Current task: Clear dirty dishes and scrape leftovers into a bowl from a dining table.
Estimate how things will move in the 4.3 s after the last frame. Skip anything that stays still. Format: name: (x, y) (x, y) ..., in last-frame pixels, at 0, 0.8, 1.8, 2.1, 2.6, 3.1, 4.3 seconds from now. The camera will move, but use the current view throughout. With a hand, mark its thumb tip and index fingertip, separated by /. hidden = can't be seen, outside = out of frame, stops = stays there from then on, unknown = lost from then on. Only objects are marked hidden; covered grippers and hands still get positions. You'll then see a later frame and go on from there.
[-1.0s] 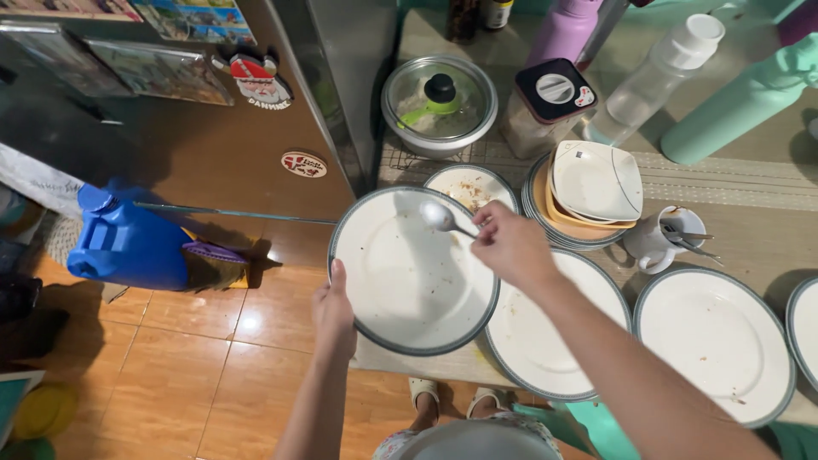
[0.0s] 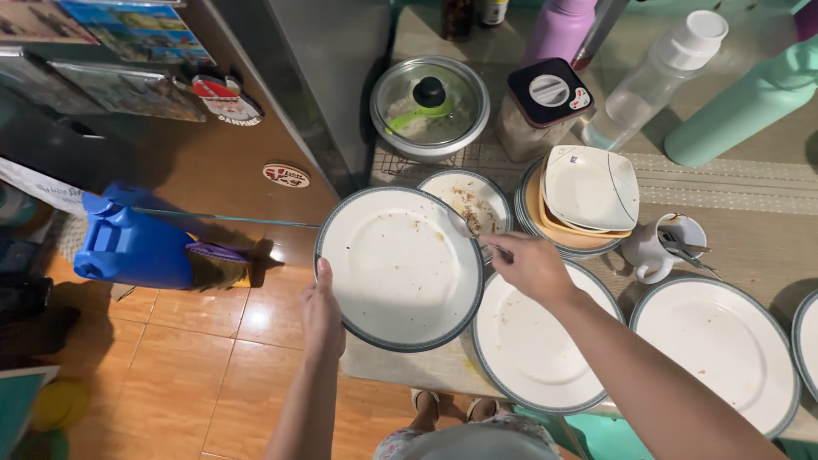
white dinner plate with gray rim: (399, 268) (401, 275) (399, 275) (401, 276) (404, 279) (401, 273) (383, 255)
metal spoon: (479, 236) (457, 223) (428, 231) (460, 218) (416, 233) (406, 242) (417, 295)
right hand: (493, 255)/(481, 237) (488, 254)/(472, 229) (462, 267)/(444, 238) (478, 253)/(463, 226) (459, 264)/(439, 236) (447, 276)/(425, 248) (475, 309)/(442, 291)

